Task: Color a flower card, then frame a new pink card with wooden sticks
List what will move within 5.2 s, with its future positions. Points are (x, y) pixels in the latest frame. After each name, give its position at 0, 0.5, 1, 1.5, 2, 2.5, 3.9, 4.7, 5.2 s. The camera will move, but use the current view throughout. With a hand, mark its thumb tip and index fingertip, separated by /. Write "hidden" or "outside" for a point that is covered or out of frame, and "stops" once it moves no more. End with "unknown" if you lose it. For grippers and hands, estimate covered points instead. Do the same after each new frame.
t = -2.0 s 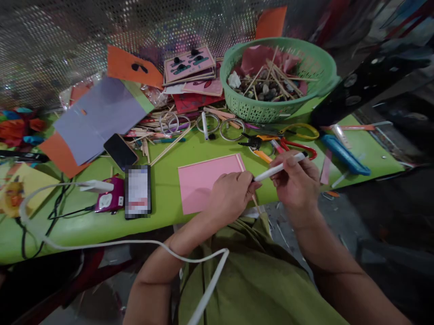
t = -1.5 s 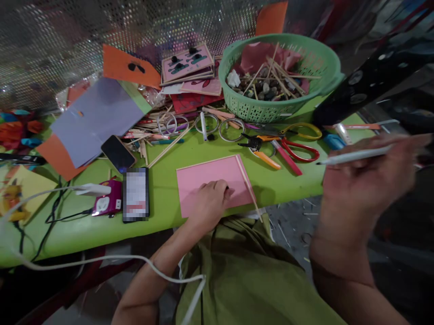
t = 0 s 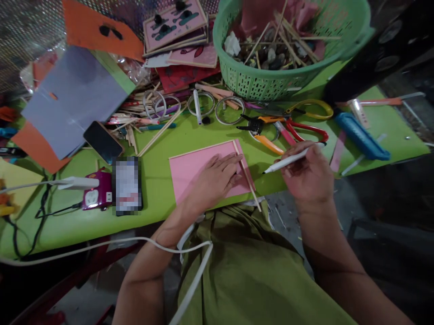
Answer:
white marker: (288, 161) (279, 185) (288, 175) (264, 137) (258, 136) (257, 137) (263, 145) (269, 154) (278, 168)
left hand: (241, 176)/(241, 169) (239, 176)/(243, 164) (241, 179)/(243, 173) (238, 177)/(236, 175) (240, 176)/(234, 176) (239, 176)/(236, 174) (239, 175)/(235, 172) (237, 174)/(241, 160) (237, 174)/(243, 157)
right hand: (310, 146)/(296, 155) (295, 176)/(280, 181) (297, 168)/(287, 172) (256, 137)/(261, 139) (250, 137)/(255, 140) (250, 138)/(253, 139) (254, 144)/(260, 149) (259, 152)/(265, 159) (268, 168)/(272, 171)

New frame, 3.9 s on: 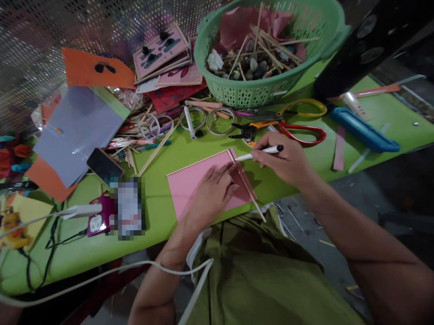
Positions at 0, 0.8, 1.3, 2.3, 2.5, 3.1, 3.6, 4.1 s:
white marker: (258, 153) (266, 163) (277, 177) (290, 194) (296, 192) (252, 177) (230, 182) (221, 177)
black marker cap: hidden hidden hidden hidden hidden (214, 185) (198, 190) (194, 186)
left hand: (238, 186)/(236, 182) (236, 185)/(240, 169) (236, 185)/(241, 167) (240, 185)/(242, 169) (240, 186)/(241, 168) (203, 176)/(221, 181) (193, 179)/(218, 172) (190, 176)/(205, 163)
right hand: (249, 153)/(256, 158) (255, 161)/(262, 167) (266, 177)/(272, 180) (278, 194)/(284, 199) (284, 191)/(290, 195) (248, 176)/(252, 176) (216, 184)/(227, 183) (204, 176)/(221, 175)

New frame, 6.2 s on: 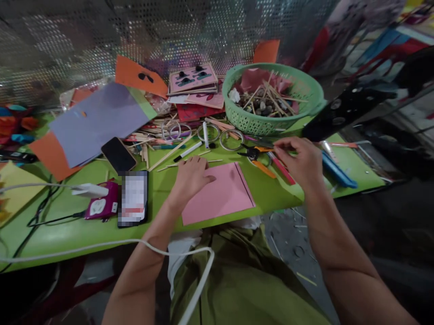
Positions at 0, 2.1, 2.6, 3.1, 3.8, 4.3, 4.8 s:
pink card: (217, 193) (236, 148) (235, 167) (203, 154) (204, 160) stops
scissors with red and yellow handles: (283, 148) hidden hidden hidden (276, 169) stops
left hand: (212, 177)/(206, 170) (207, 141)/(206, 150) (207, 149)/(205, 156) (186, 142)/(182, 153) stops

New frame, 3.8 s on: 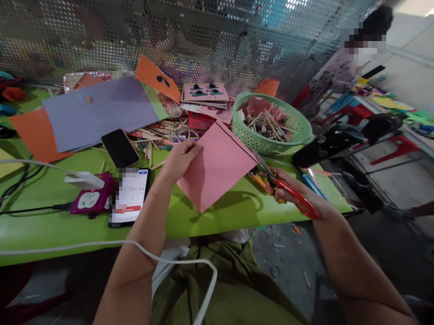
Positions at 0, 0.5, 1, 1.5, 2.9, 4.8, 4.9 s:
pink card: (216, 165) (216, 165) (215, 165) (215, 164) (215, 166) (218, 175) (218, 176)
scissors with red and yellow handles: (279, 183) (279, 183) (278, 182) (277, 181) (275, 181) (271, 181) (270, 181)
left hand: (199, 148)/(194, 156) (200, 149)/(194, 156) (201, 149)/(195, 156) (200, 149)/(194, 156) (201, 149)/(192, 157) (207, 154)/(199, 162) (207, 154)/(200, 162)
right hand: (273, 189)/(259, 175) (271, 190)/(257, 177) (271, 191)/(256, 177) (268, 191)/(257, 178) (264, 191)/(258, 178) (264, 184)/(255, 181) (264, 189)/(257, 180)

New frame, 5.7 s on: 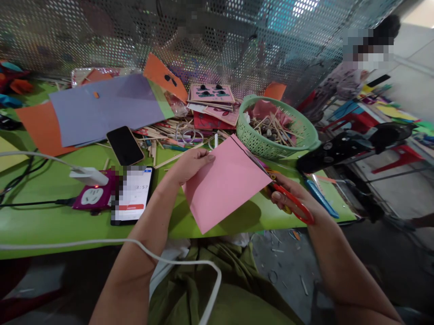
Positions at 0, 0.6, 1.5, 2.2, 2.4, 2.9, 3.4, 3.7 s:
pink card: (225, 181) (225, 182) (226, 186) (227, 186) (227, 186) (226, 188) (229, 192) (230, 192)
left hand: (216, 157)/(209, 166) (215, 158)/(209, 166) (218, 160)/(213, 169) (218, 161)/(214, 169) (219, 161)/(213, 169) (219, 162)/(215, 169) (222, 164)/(214, 171) (222, 165)/(214, 172)

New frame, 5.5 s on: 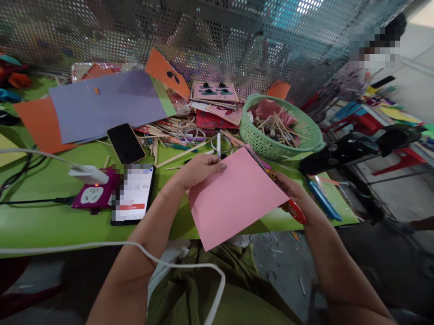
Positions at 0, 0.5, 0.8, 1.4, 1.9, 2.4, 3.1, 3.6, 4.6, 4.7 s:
pink card: (235, 196) (234, 196) (233, 198) (215, 195) (214, 198) (217, 202) (214, 203) (214, 202) (216, 206) (216, 205)
scissors with red and yellow handles: hidden hidden hidden (302, 176) (292, 180) (291, 181) (296, 186) stops
thin wooden stick: hidden hidden hidden hidden hidden hidden (210, 175) (210, 175) (184, 163) hidden
left hand: (228, 167)/(217, 176) (227, 168)/(215, 176) (228, 168)/(215, 176) (217, 169)/(206, 174) (219, 172)/(209, 179) (214, 175)/(217, 176) (186, 171)/(190, 173) (192, 171)/(194, 174) (197, 216)/(201, 199) (197, 216)/(201, 199)

